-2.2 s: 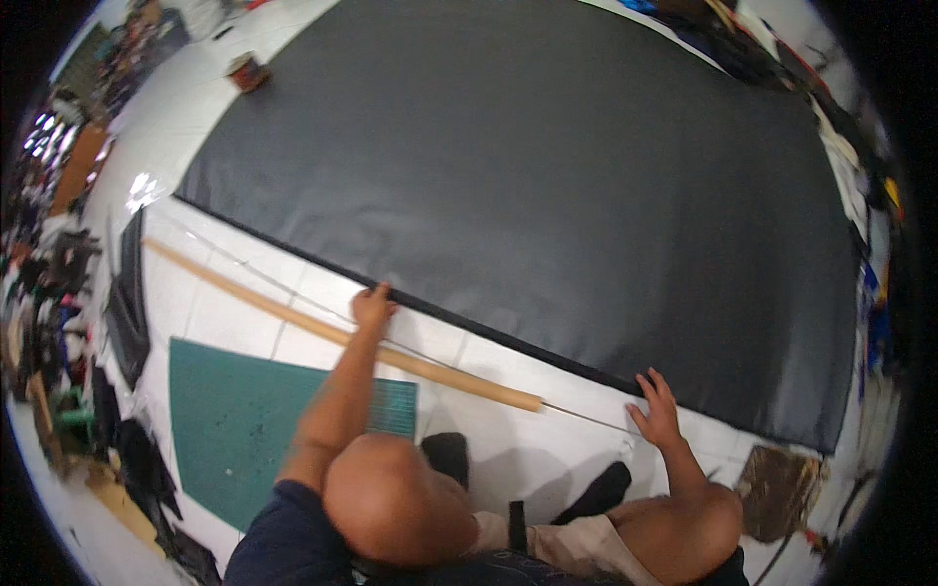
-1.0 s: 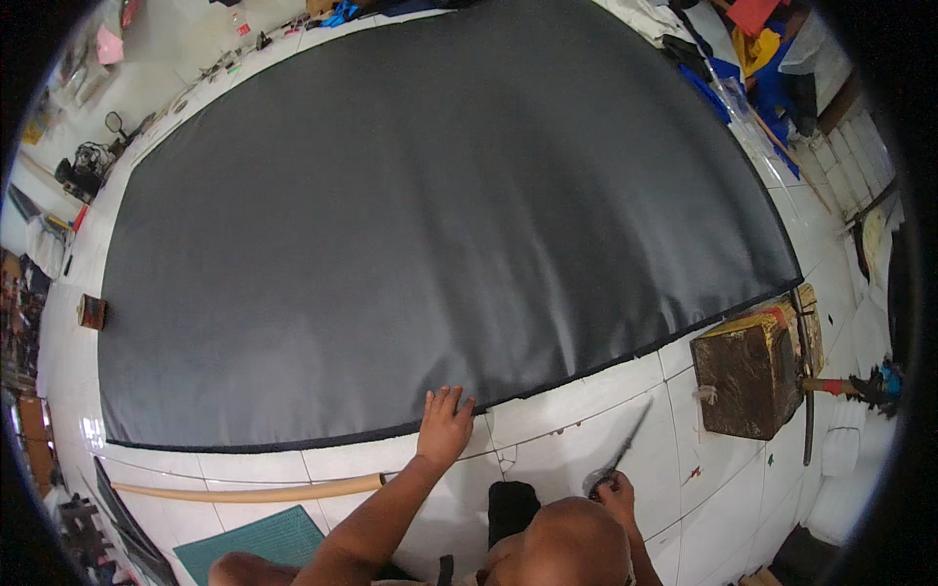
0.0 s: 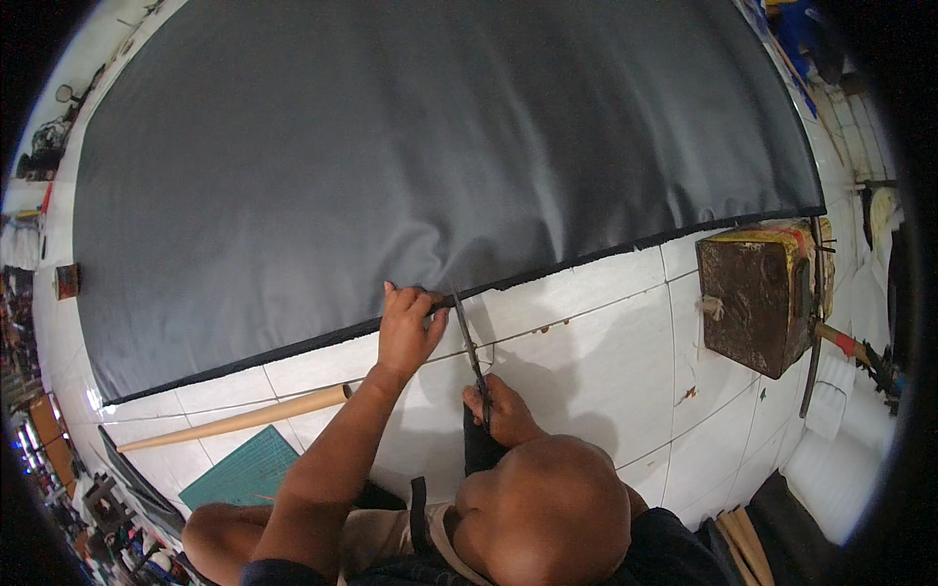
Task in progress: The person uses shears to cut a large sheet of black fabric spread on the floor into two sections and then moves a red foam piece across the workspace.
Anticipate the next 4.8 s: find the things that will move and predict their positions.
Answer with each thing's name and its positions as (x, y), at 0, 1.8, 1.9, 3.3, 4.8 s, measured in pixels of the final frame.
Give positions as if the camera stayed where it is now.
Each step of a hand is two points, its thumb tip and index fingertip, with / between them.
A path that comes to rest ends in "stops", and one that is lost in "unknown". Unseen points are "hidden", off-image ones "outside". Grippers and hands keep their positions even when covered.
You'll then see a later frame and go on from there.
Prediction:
black-handled shears: (473, 359) (456, 299) (454, 293) (397, 115) (380, 35)
large black fabric sheet: (432, 139) (410, 93) (407, 92) (434, 119) (434, 119)
left hand: (441, 313)/(440, 303) (441, 343)/(437, 304) (440, 345)/(436, 305) (447, 369)/(437, 319) (387, 135)/(358, 110)
right hand: (467, 390)/(478, 400) (445, 325)/(462, 342) (442, 321)/(460, 338) (382, 132)/(404, 162) (367, 43)/(383, 62)

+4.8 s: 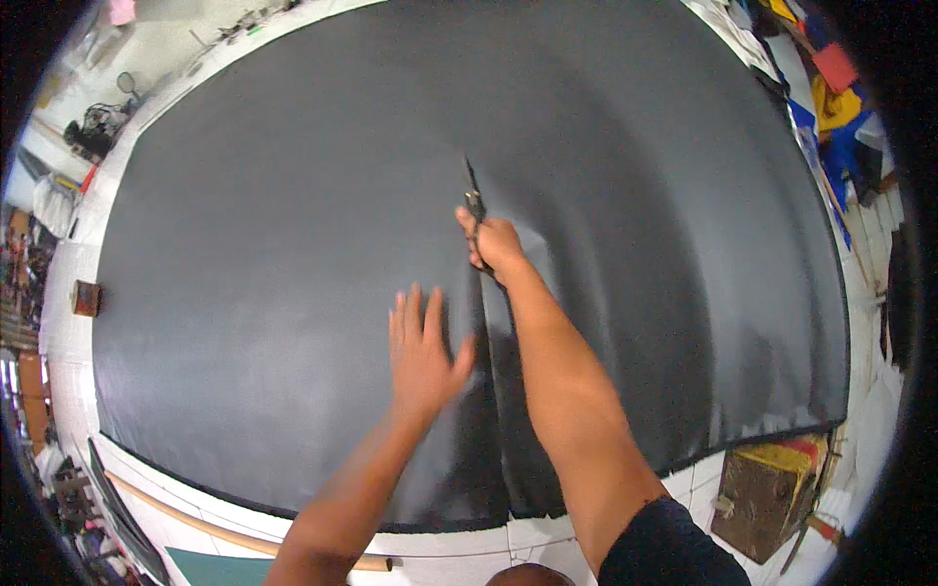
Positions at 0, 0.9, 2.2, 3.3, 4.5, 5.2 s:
black-handled shears: (475, 202) (441, 86) (427, 12) outside outside outside
left hand: (473, 352)/(443, 312) (483, 324)/(438, 278) (483, 342)/(441, 302) (413, 102)/(389, 87) (417, 116)/(391, 103) (423, 122)/(396, 110)
right hand: (459, 210)/(473, 238) (457, 204)/(470, 232) (432, 92)/(445, 116) (431, 81)/(442, 102) (420, 24)/(431, 38) (418, 7)/(427, 18)

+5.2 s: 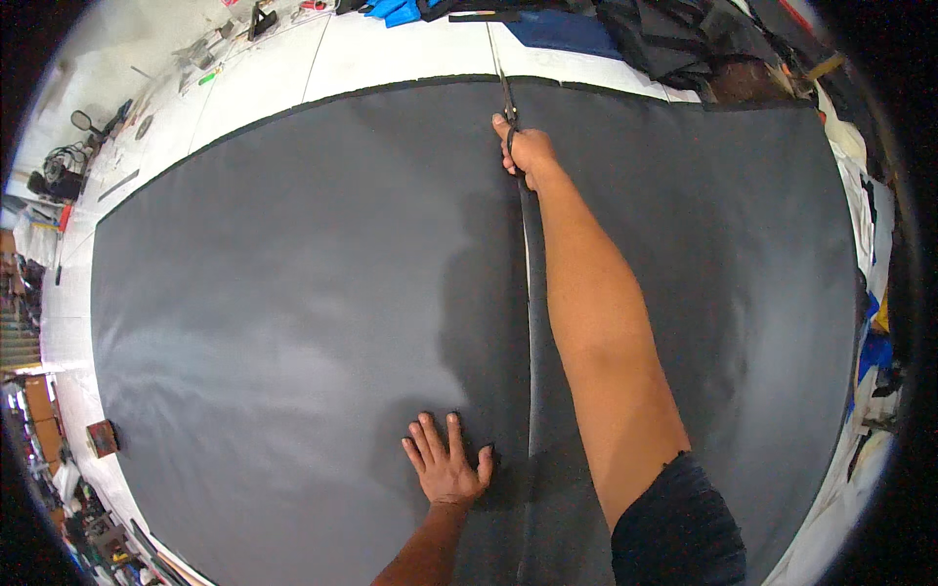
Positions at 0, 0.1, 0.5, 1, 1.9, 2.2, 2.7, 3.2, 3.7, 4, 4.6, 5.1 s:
black-handled shears: (510, 114) (507, 116) (578, 257) (606, 543) outside outside outside stops
large black fabric sheet: (586, 322) (586, 322) (586, 322) (586, 322) (586, 322) (586, 322) (586, 322) (659, 566) hidden hidden hidden hidden
left hand: (486, 448)/(449, 416) (484, 449)/(449, 418) (474, 444)/(437, 413) (482, 416)/(443, 383) outside outside outside outside outside unknown
right hand: (491, 118)/(504, 146) (489, 119)/(502, 147) (558, 315)/(553, 322) (580, 559)/(611, 555) outside outside outside outside unknown

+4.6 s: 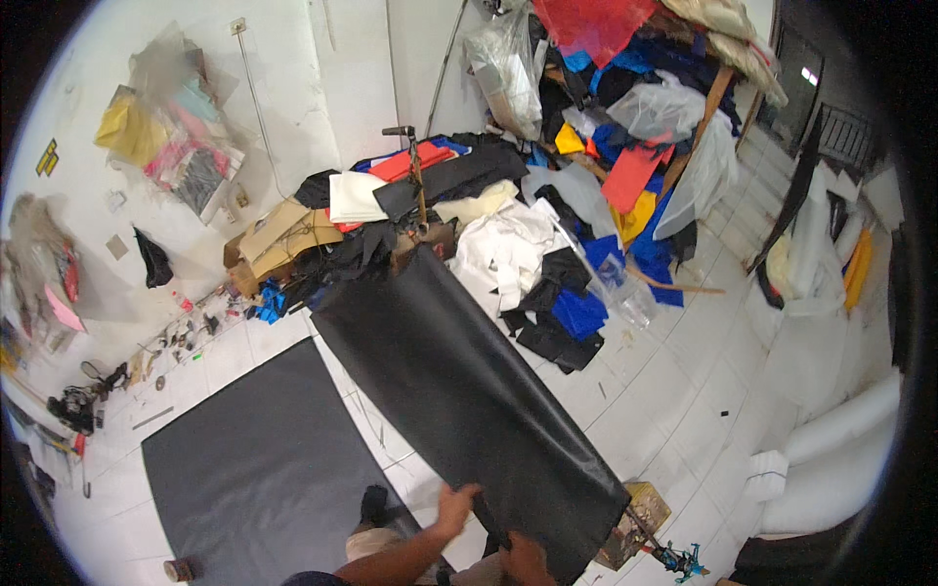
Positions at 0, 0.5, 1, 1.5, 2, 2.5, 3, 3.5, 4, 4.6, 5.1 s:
large black fabric sheet: (469, 403) (469, 431) (394, 457) (325, 499) (259, 515) (237, 542) (205, 551) (196, 561) (197, 571) (251, 556) (276, 552)
left hand: (465, 483)/(458, 472) (323, 394)/(321, 395) (214, 449)/(211, 445) (165, 485)/(168, 487) (131, 489)/(134, 493) (100, 470)/(103, 468) (86, 469)/(91, 464) (73, 490)/(77, 487) (78, 507)/(83, 504) (143, 522)/(143, 525) (154, 514)/(161, 519)
right hand: (490, 551)/(507, 532) outside outside outside outside outside unknown

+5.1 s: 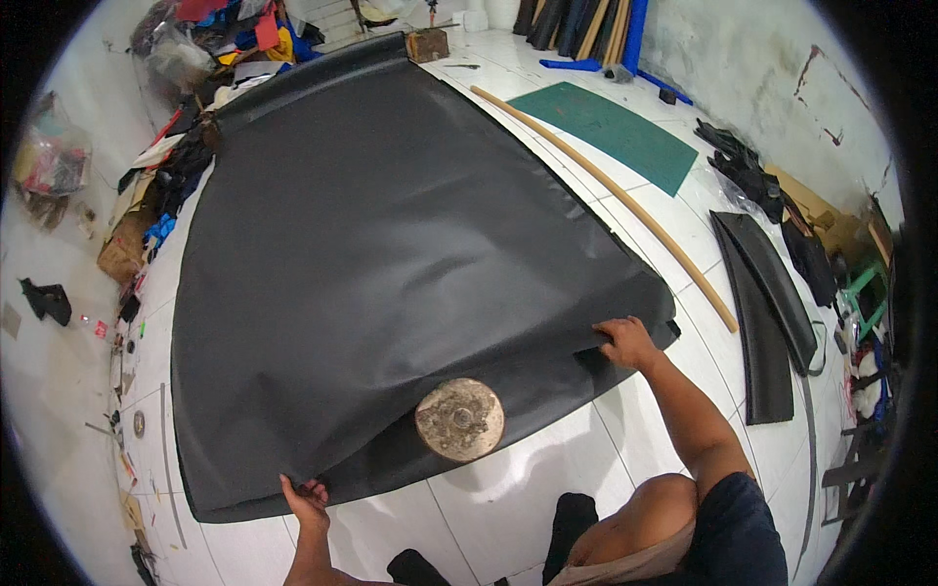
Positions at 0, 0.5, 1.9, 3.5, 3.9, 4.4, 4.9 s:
large black fabric sheet: (388, 264) (323, 274) (436, 276) (467, 290) (465, 289) (469, 318) (420, 347)
red tin can: (459, 419) (448, 422) (506, 521) stops
left hand: (278, 473)/(303, 476) (297, 455)/(312, 456) (306, 477)/(309, 476) (300, 495)/(307, 500) (299, 495)/(303, 507) (305, 494)/(311, 505) (315, 493)/(317, 506)
right hand: (605, 347)/(597, 324) (453, 430)/(458, 403) (637, 337)/(649, 344) (661, 326)/(669, 328) (665, 325)/(670, 327) (673, 323)/(679, 322) (555, 425)/(550, 412)

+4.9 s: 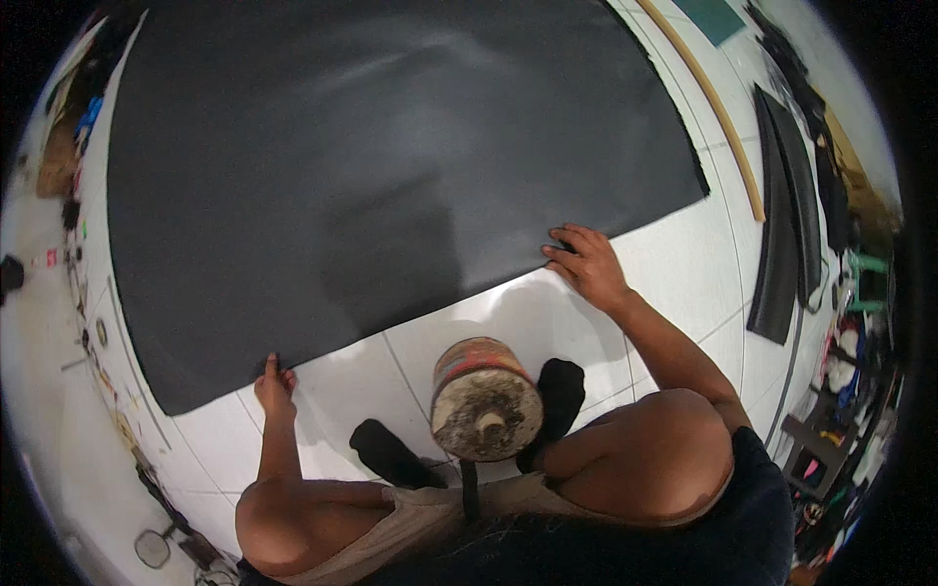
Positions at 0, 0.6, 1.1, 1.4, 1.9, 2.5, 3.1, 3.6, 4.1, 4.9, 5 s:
large black fabric sheet: (381, 154) (290, 190) (246, 190) (293, 13) stops
red tin can: (485, 400) (485, 400) (485, 400) (485, 400) (485, 389) (450, 233) (443, 227) stops
left hand: (271, 353)/(275, 369) (245, 371)/(256, 383) (272, 363)/(254, 361) (303, 361)/(282, 344) (296, 364)/(277, 336) (302, 375)/(280, 346) (456, 348)/(432, 283) (522, 54)/(420, 113) unknown
right hand: (553, 268)/(549, 250) (567, 253)/(561, 237) (573, 257)/(567, 240) (524, 291)/(525, 263) (497, 410)/(495, 387) (457, 261)/(466, 228) (616, 403)/(634, 349) (770, 476)/(763, 475) unknown

